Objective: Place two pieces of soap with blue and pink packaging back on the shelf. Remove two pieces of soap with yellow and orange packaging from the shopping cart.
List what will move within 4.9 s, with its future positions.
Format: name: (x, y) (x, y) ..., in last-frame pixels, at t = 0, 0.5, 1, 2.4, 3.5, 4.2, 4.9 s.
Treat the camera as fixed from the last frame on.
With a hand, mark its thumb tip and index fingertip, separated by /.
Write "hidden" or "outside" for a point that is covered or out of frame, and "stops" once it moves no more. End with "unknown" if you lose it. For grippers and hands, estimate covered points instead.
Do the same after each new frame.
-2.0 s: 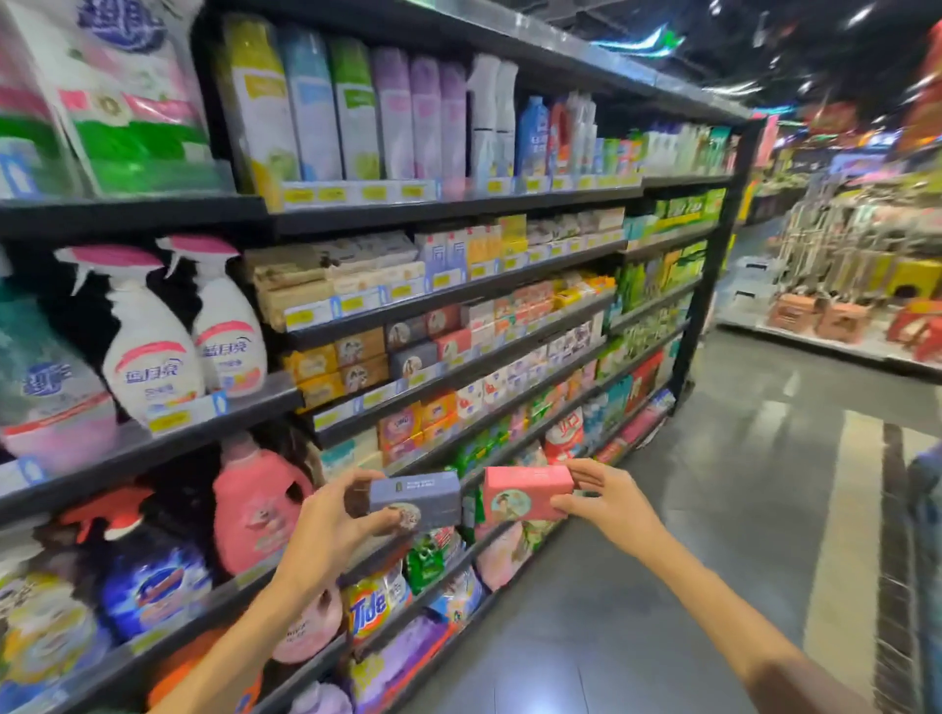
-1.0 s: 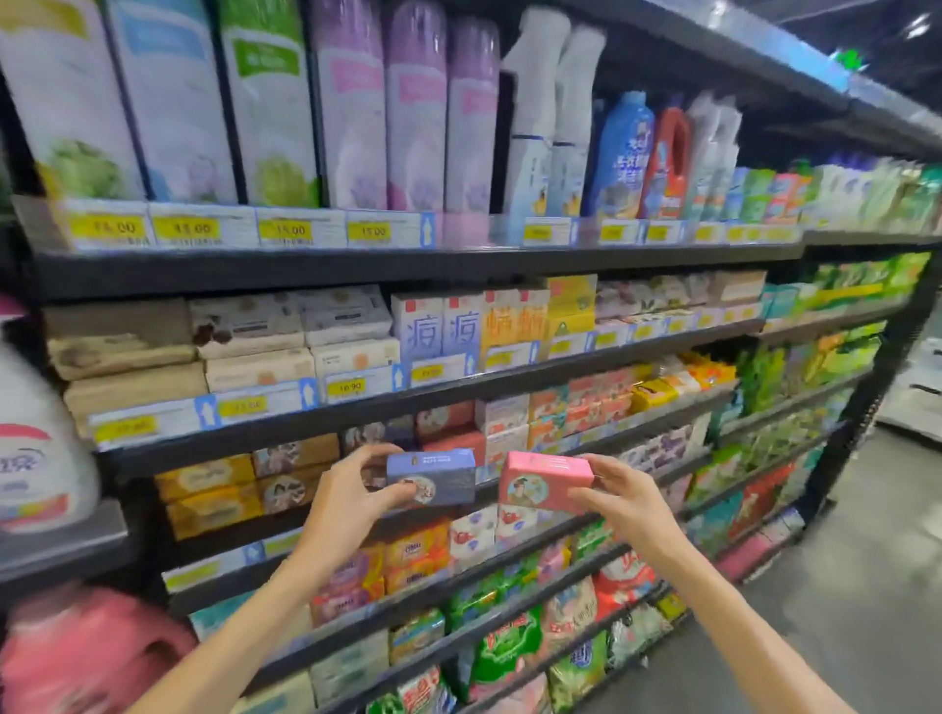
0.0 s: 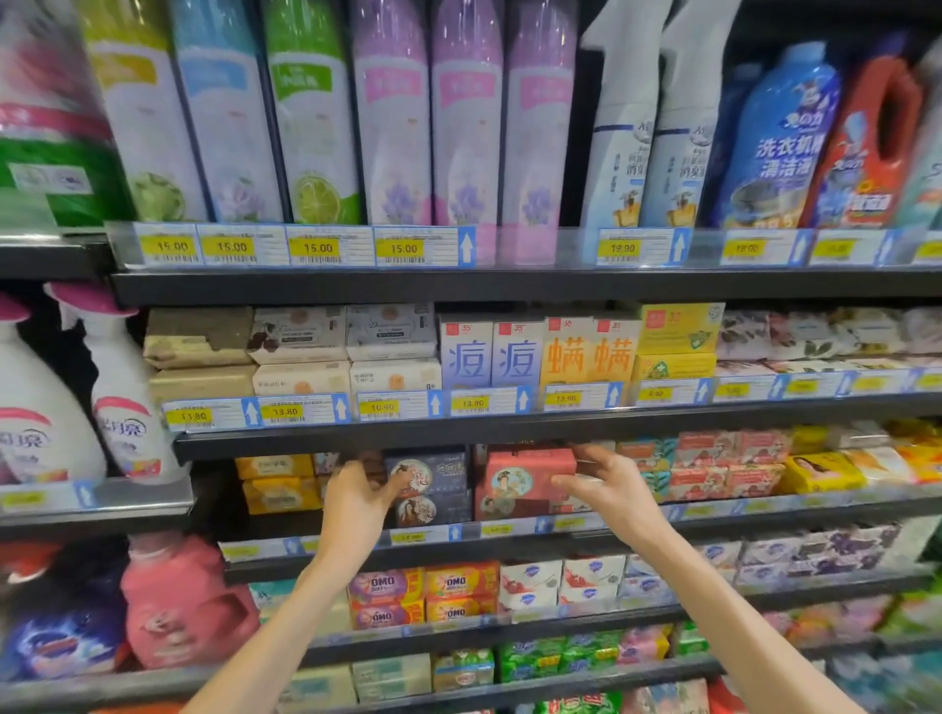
pink soap box: (530, 476) (516, 476) (514, 468) stops
left hand: (408, 470)/(380, 486) (411, 470)/(391, 478) (408, 469)/(388, 467) (261, 635)/(245, 589) unknown
right hand: (553, 481)/(561, 454) (536, 475)/(550, 443) (536, 469)/(553, 442) (350, 598)/(341, 559) unknown

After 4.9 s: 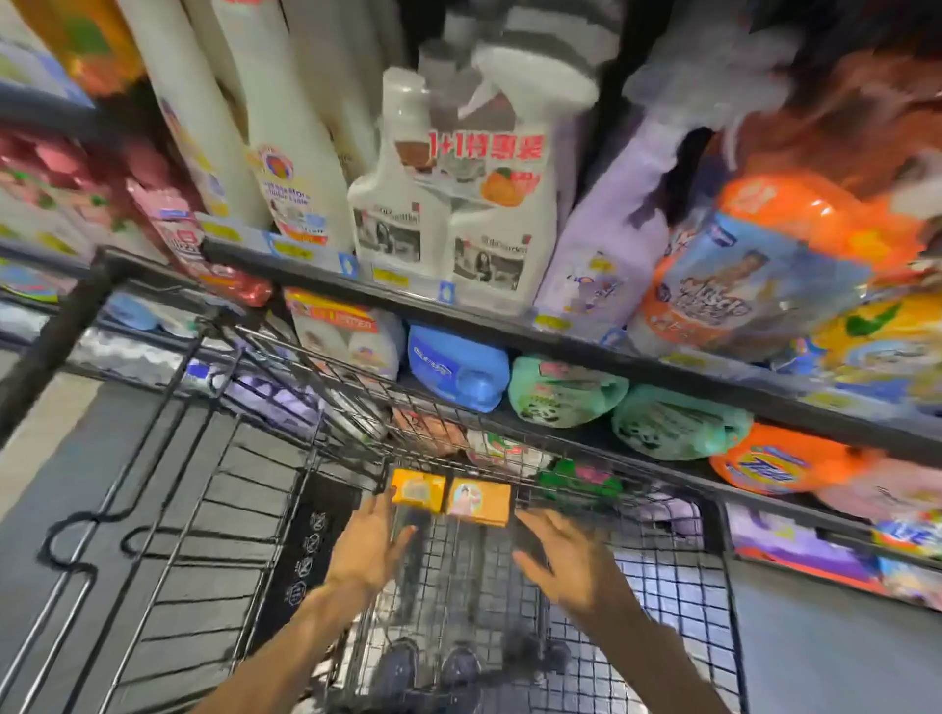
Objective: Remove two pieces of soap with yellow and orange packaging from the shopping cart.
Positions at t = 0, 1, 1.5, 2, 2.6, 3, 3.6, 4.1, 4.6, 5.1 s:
yellow soap box: (418, 489) (424, 505) (414, 520) (425, 506) (934, 641) outside hidden hidden outside outside
orange soap box: (478, 501) (482, 499) (479, 500) (520, 518) outside hidden hidden hidden outside outside
left hand: (412, 522)/(390, 486) (414, 515)/(399, 485) (404, 534)/(393, 501) (408, 522)/(401, 493) (909, 680)/(831, 535) outside unknown
right hand: (519, 544)/(518, 499) (501, 502)/(504, 509) (475, 494)/(490, 511) (546, 530)/(548, 533) outside unknown

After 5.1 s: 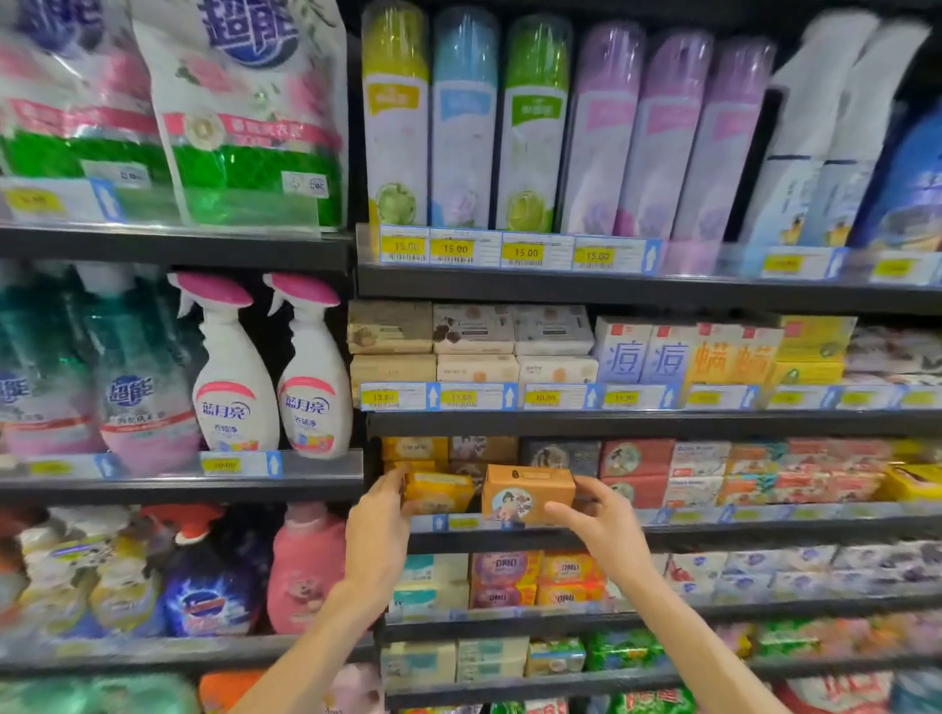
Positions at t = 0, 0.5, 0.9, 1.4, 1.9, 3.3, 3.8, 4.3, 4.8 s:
yellow soap box: (439, 492) (428, 493) (427, 489) (421, 486) (419, 486) (413, 488) stops
orange soap box: (528, 496) (502, 496) (502, 493) (508, 491) (501, 490) (481, 493) stops
left hand: (416, 500)/(415, 469) (402, 494)/(393, 476) (435, 540)/(435, 499) (443, 546)/(438, 505) (446, 536)/(447, 504) (430, 541)/(433, 504) (425, 543)/(429, 504) (432, 541)/(433, 503) (401, 578)/(405, 531)
right hand: (547, 507)/(558, 486) (518, 505)/(543, 476) (520, 502)/(544, 475) (527, 500)/(549, 477) (518, 498)/(540, 475) (502, 501)/(506, 492) (464, 524)/(475, 507) (469, 517)/(470, 502) (421, 555)/(418, 530)

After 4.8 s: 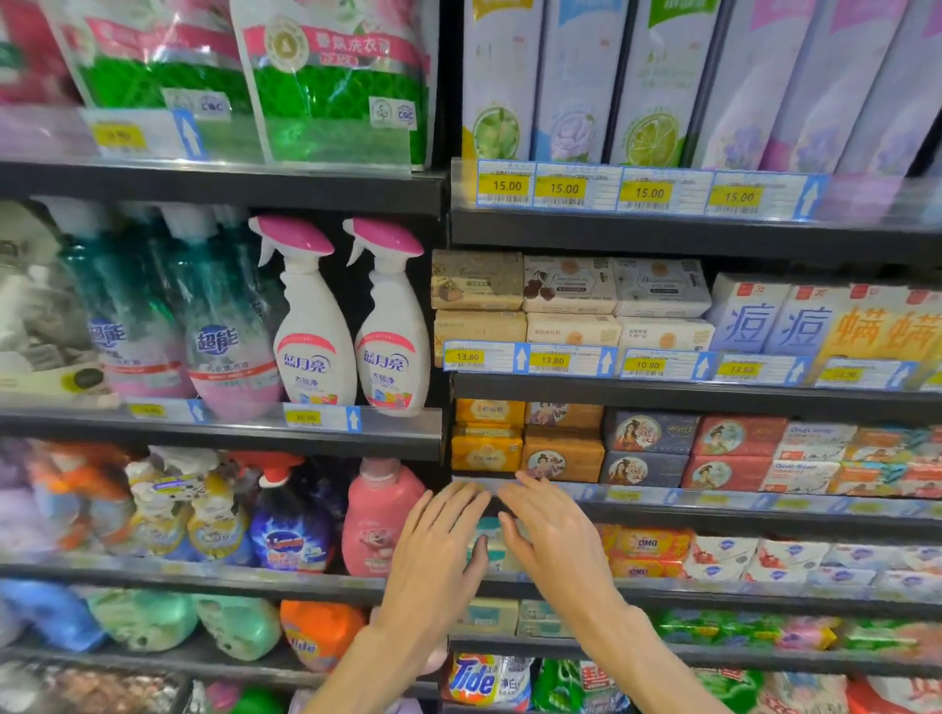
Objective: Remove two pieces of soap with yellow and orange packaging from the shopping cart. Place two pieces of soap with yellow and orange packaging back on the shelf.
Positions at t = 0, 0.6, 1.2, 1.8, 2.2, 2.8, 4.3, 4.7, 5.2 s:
left hand: (481, 539)/(485, 493) outside unknown
right hand: (502, 519)/(499, 494) outside outside outside outside outside outside outside outside

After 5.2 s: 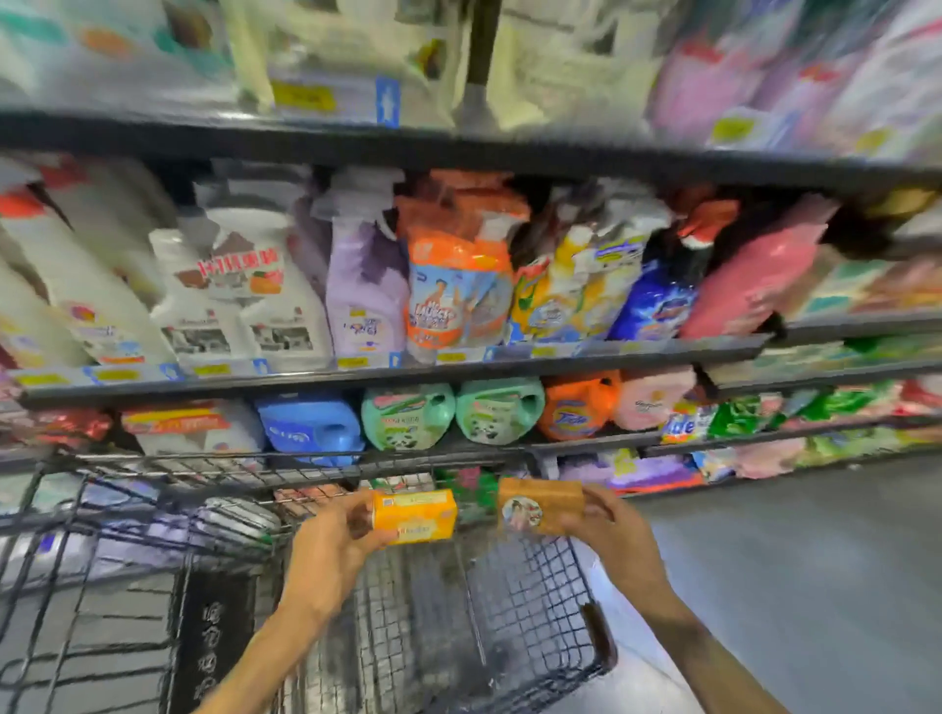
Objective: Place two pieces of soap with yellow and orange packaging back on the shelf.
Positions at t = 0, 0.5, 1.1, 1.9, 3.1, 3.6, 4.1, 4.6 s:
yellow soap box: (414, 517) (837, 410) outside outside outside (936, 232) outside outside
orange soap box: (540, 506) outside outside outside outside outside outside outside
left hand: (395, 542)/(389, 504) (847, 436)/(815, 372) outside outside outside outside outside outside
right hand: (570, 535)/(570, 503) outside outside outside outside outside outside outside

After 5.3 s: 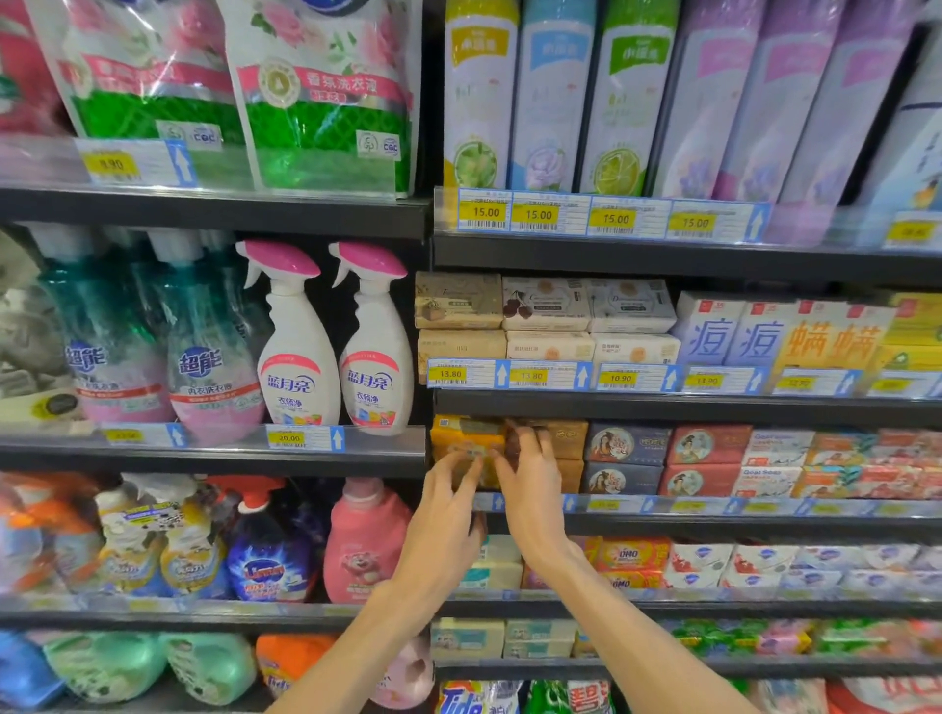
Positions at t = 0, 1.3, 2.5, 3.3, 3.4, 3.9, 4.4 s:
yellow soap box: (468, 439) (469, 433) (472, 435) (472, 433) (473, 433) (446, 431) (446, 431)
left hand: (481, 518)/(482, 454) (492, 522)/(479, 474) (450, 435)/(443, 417) (445, 435)/(439, 412) (446, 435)/(441, 412) (522, 440)/(515, 405) (520, 440)/(514, 412)
right hand: (497, 452)/(507, 420) (547, 508)/(544, 481) (500, 443)/(511, 426) (498, 431)/(499, 409) (500, 432)/(501, 411) (577, 439)/(586, 413) (577, 436)/(585, 414)

